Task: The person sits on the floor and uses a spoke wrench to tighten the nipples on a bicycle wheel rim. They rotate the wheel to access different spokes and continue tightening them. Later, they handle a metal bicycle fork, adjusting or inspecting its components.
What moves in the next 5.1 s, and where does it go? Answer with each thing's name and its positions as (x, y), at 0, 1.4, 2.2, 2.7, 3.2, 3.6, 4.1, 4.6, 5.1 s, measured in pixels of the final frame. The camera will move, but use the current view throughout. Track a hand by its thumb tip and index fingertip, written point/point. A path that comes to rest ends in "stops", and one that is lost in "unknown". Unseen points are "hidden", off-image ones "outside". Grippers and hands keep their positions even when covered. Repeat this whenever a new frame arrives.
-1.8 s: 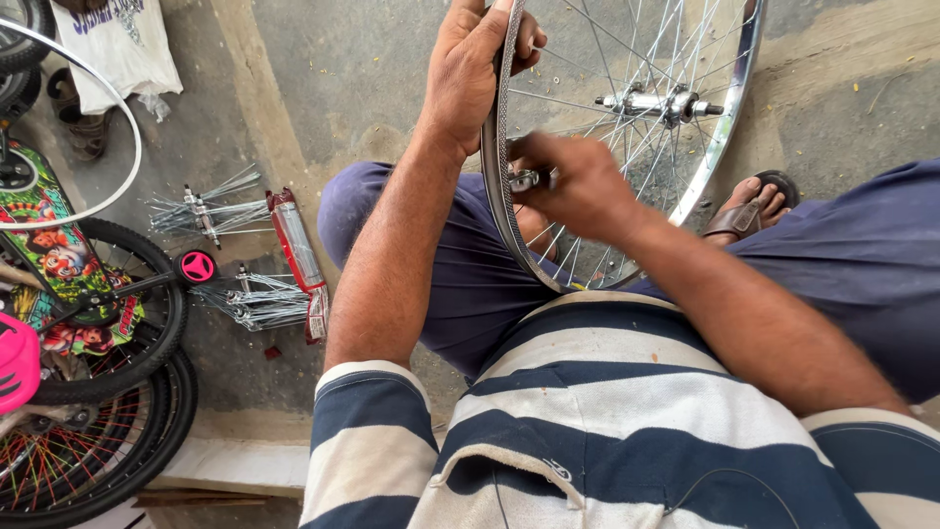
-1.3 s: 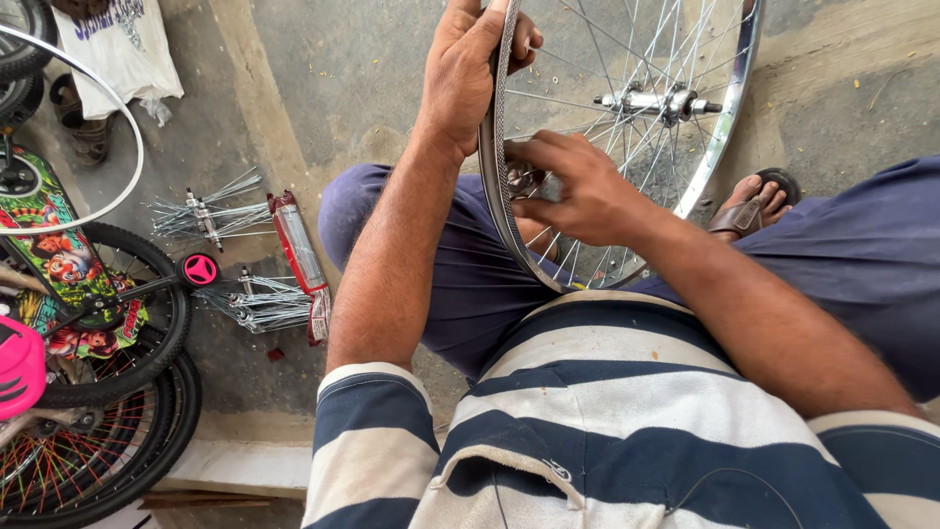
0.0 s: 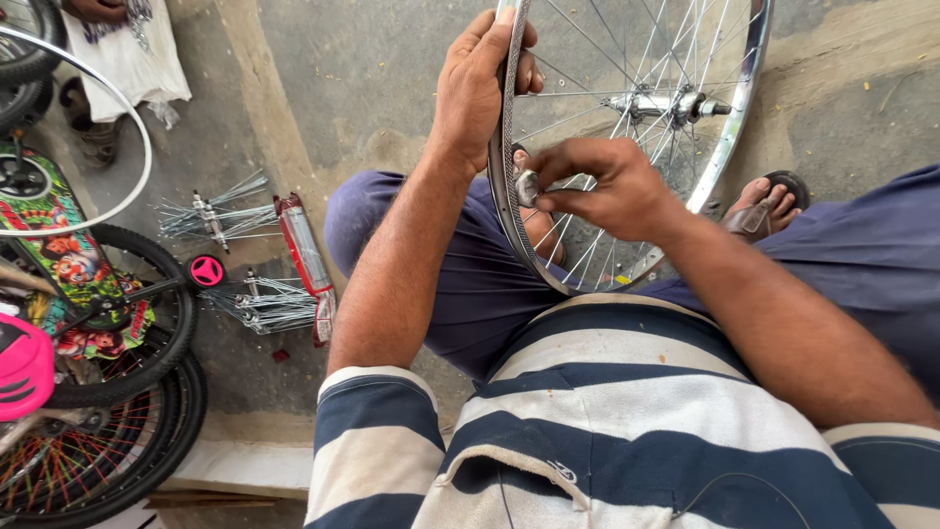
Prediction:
small round metal spoke wrench: (527, 187) (528, 182) (526, 184) (518, 195) (517, 167) (526, 179) stops
left hand: (501, 16)/(529, 38) (507, 11)/(530, 40) (507, 15)/(530, 40) outside/(531, 6) (497, 2)/outside (502, 6)/(524, 20) (500, 5)/(523, 6) (504, 9)/(524, 15) (506, 14)/(522, 2)
right hand: (522, 203)/(523, 194) (518, 200)/(523, 195) (521, 204)/(535, 185) (526, 213)/(520, 194) (516, 182)/(515, 169) (522, 191)/(524, 161) (524, 199)/(519, 156) (515, 198)/(515, 183) (519, 202)/(528, 164)

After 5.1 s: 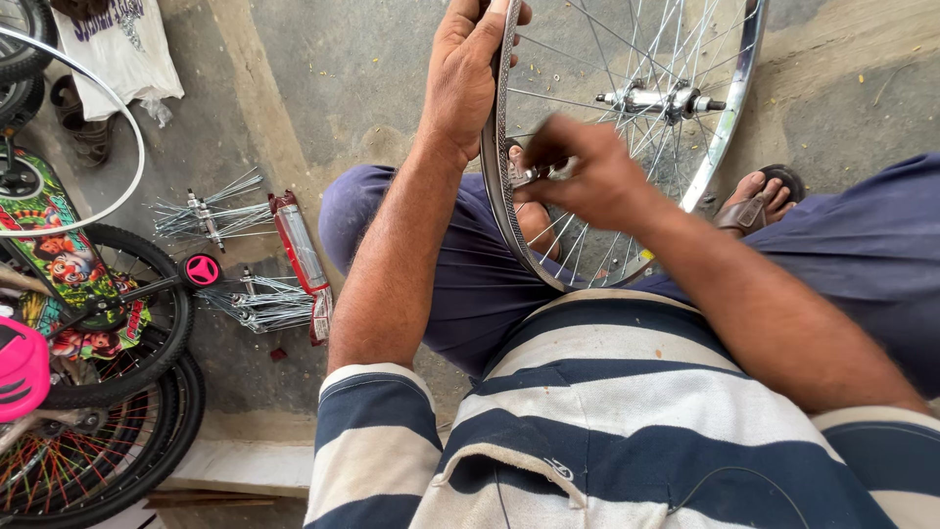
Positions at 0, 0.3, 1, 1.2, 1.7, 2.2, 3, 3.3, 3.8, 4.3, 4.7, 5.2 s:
small round metal spoke wrench: (523, 175) (517, 177) (516, 178) (522, 177) (521, 207) (531, 196) (521, 182) (523, 179) (522, 179) (524, 183) (522, 181) (518, 179)
left hand: (500, 8)/outside (498, 7)/(516, 2) (500, 7)/(517, 0) (505, 3)/outside outside/(525, 7) outside/(511, 25) (503, 5)/outside (506, 3)/outside (501, 7)/outside stops
right hand: (514, 199)/(523, 161) (507, 201)/(514, 183) (516, 192)/(513, 178) (518, 195)/(514, 158) (518, 219)/(517, 211) (539, 223)/(534, 201) (521, 208)/(509, 164) (531, 201)/(526, 157) (517, 201)/(513, 185) (530, 193)/(531, 160) (526, 203)/(523, 148) (511, 195)/(510, 182)

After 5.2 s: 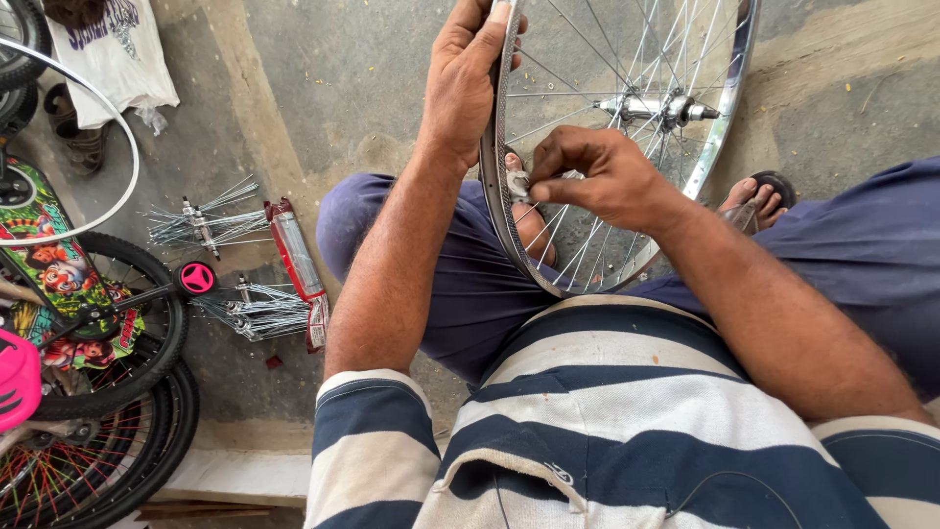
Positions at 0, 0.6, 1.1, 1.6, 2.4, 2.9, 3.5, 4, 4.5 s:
small round metal spoke wrench: (519, 185) (519, 202) (513, 165) (514, 166) (515, 173) (523, 178) (519, 173) (526, 173) (518, 217)
left hand: (500, 19)/outside (500, 3)/(531, 11) (499, 13)/(532, 6) (505, 15)/(530, 4) (502, 17)/(525, 12) (504, 17)/(528, 9) (502, 16)/(528, 16) (506, 12)/(530, 10) (506, 0)/outside
right hand: (512, 202)/(511, 189) (530, 213)/(526, 197) (522, 158)/(515, 152) (513, 192)/(515, 175) (507, 195)/(513, 176) (529, 189)/(528, 150) (508, 196)/(520, 174) (519, 192)/(516, 157) (528, 235)/(520, 214)

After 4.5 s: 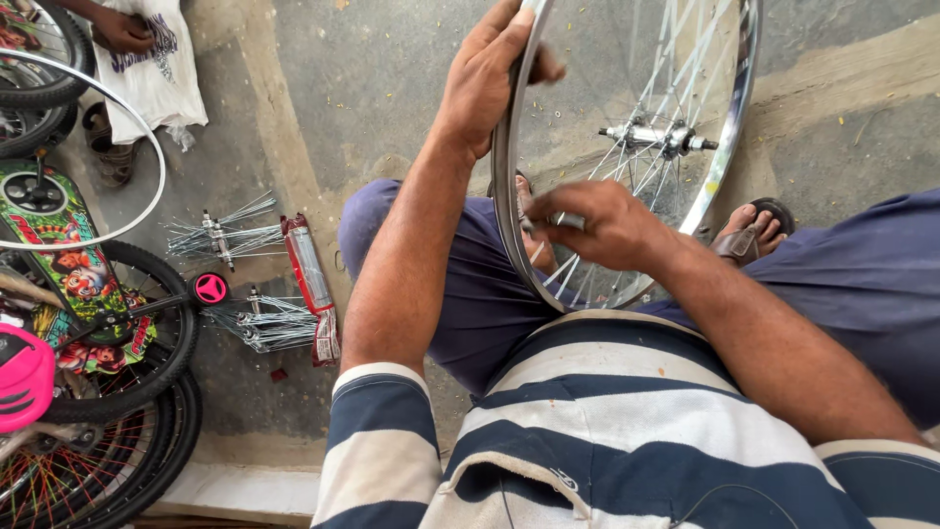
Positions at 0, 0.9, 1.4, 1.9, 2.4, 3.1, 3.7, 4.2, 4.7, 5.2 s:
silver spoked bicycle wheel: (651, 137) (660, 117) stops
small round metal spoke wrench: (527, 222) (535, 193) (535, 187) (531, 192) (532, 194) (530, 189) (532, 198) (528, 202) (549, 181) (529, 175)
left hand: (523, 12)/(555, 2) (515, 27)/(542, 46) (517, 29)/(543, 38) (520, 28)/(543, 45) (516, 30)/(540, 40) (519, 26)/(543, 42) (524, 29)/(544, 42) (522, 31)/(546, 22) (517, 24)/(552, 24) (517, 25)/(552, 32)
right hand: (536, 239)/(529, 219) (538, 208)/(540, 174) (530, 216)/(523, 172) (518, 214)/(527, 202) (538, 209)/(539, 174) (526, 216)/(510, 179) (530, 216)/(527, 187) (531, 218)/(532, 210) (558, 212)/(559, 195) (533, 192)/(529, 181)

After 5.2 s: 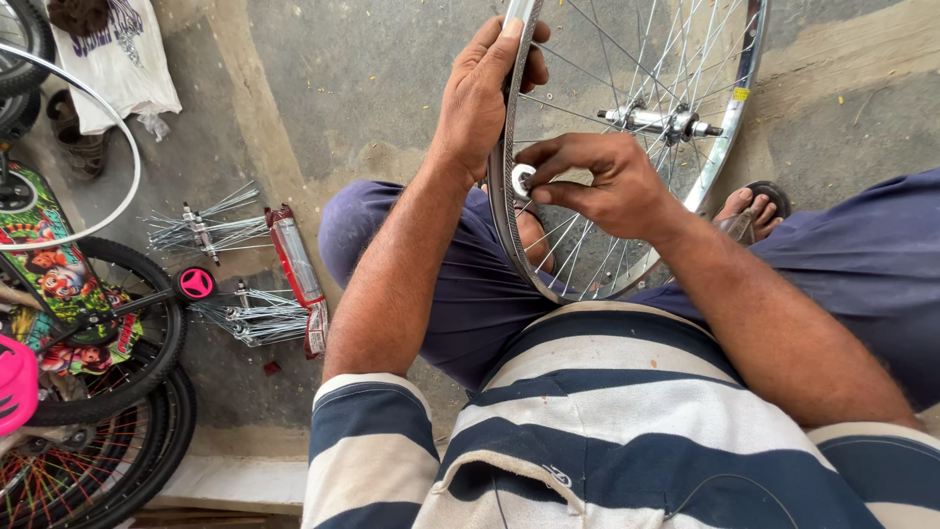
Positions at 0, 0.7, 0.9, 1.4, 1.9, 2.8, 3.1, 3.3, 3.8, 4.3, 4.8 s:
small round metal spoke wrench: (523, 181) (527, 184) (528, 185) (521, 189) (518, 188) (524, 184) (524, 185) (530, 190) (529, 248) (535, 189) (525, 197)
left hand: (509, 29)/(545, 35) (509, 27)/(544, 38) (509, 28)/(544, 43) (510, 29)/(544, 41) (507, 30)/(540, 42) (512, 30)/(543, 48) (514, 27)/(545, 45) (517, 21)/(547, 29) (509, 20)/(545, 37) (507, 31)/(535, 54) (510, 35)/(538, 61)
right hand: (527, 198)/(523, 187) (521, 210)/(511, 166) (522, 205)/(525, 170) (526, 207)/(523, 166) (511, 207)/(512, 193) (521, 209)/(532, 181) (513, 209)/(503, 178) (524, 189)/(523, 164) (538, 266)/(538, 246) (555, 202)/(551, 187) (529, 206)/(524, 190)

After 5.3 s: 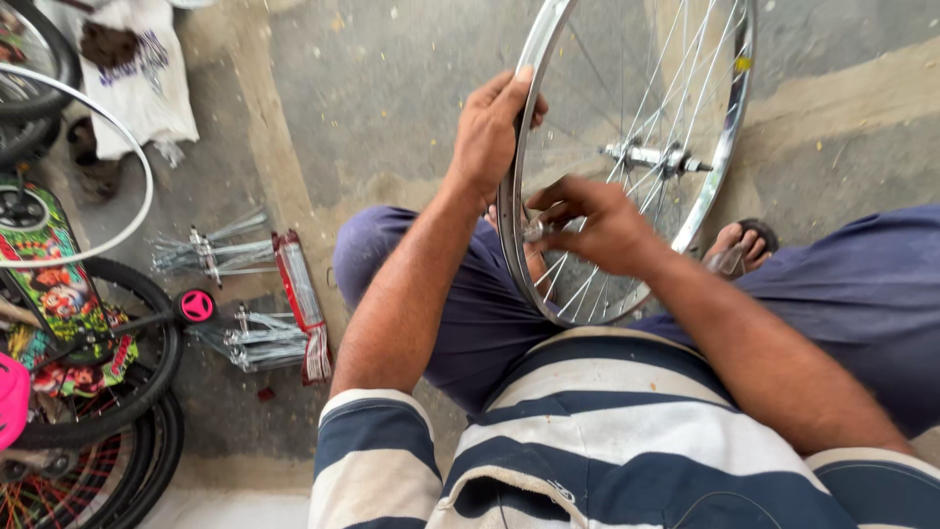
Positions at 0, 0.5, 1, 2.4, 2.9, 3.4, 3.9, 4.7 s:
small round metal spoke wrench: (532, 226) (534, 223) (526, 214) (537, 223) (534, 222) (526, 245) (523, 205) (536, 219)
left hand: (525, 72)/(542, 103) (518, 69)/(536, 102) (511, 59)/(530, 91) (520, 71)/(537, 101) (521, 65)/(542, 96) (524, 58)/(542, 41) (516, 58)/(539, 58) (521, 60)/(539, 65)
right hand: (533, 248)/(533, 209) (534, 238)/(533, 212) (535, 238)/(526, 199) (531, 225)/(538, 207) (531, 243)/(524, 206) (531, 248)/(526, 240) (525, 227)/(523, 212) (529, 234)/(535, 202)

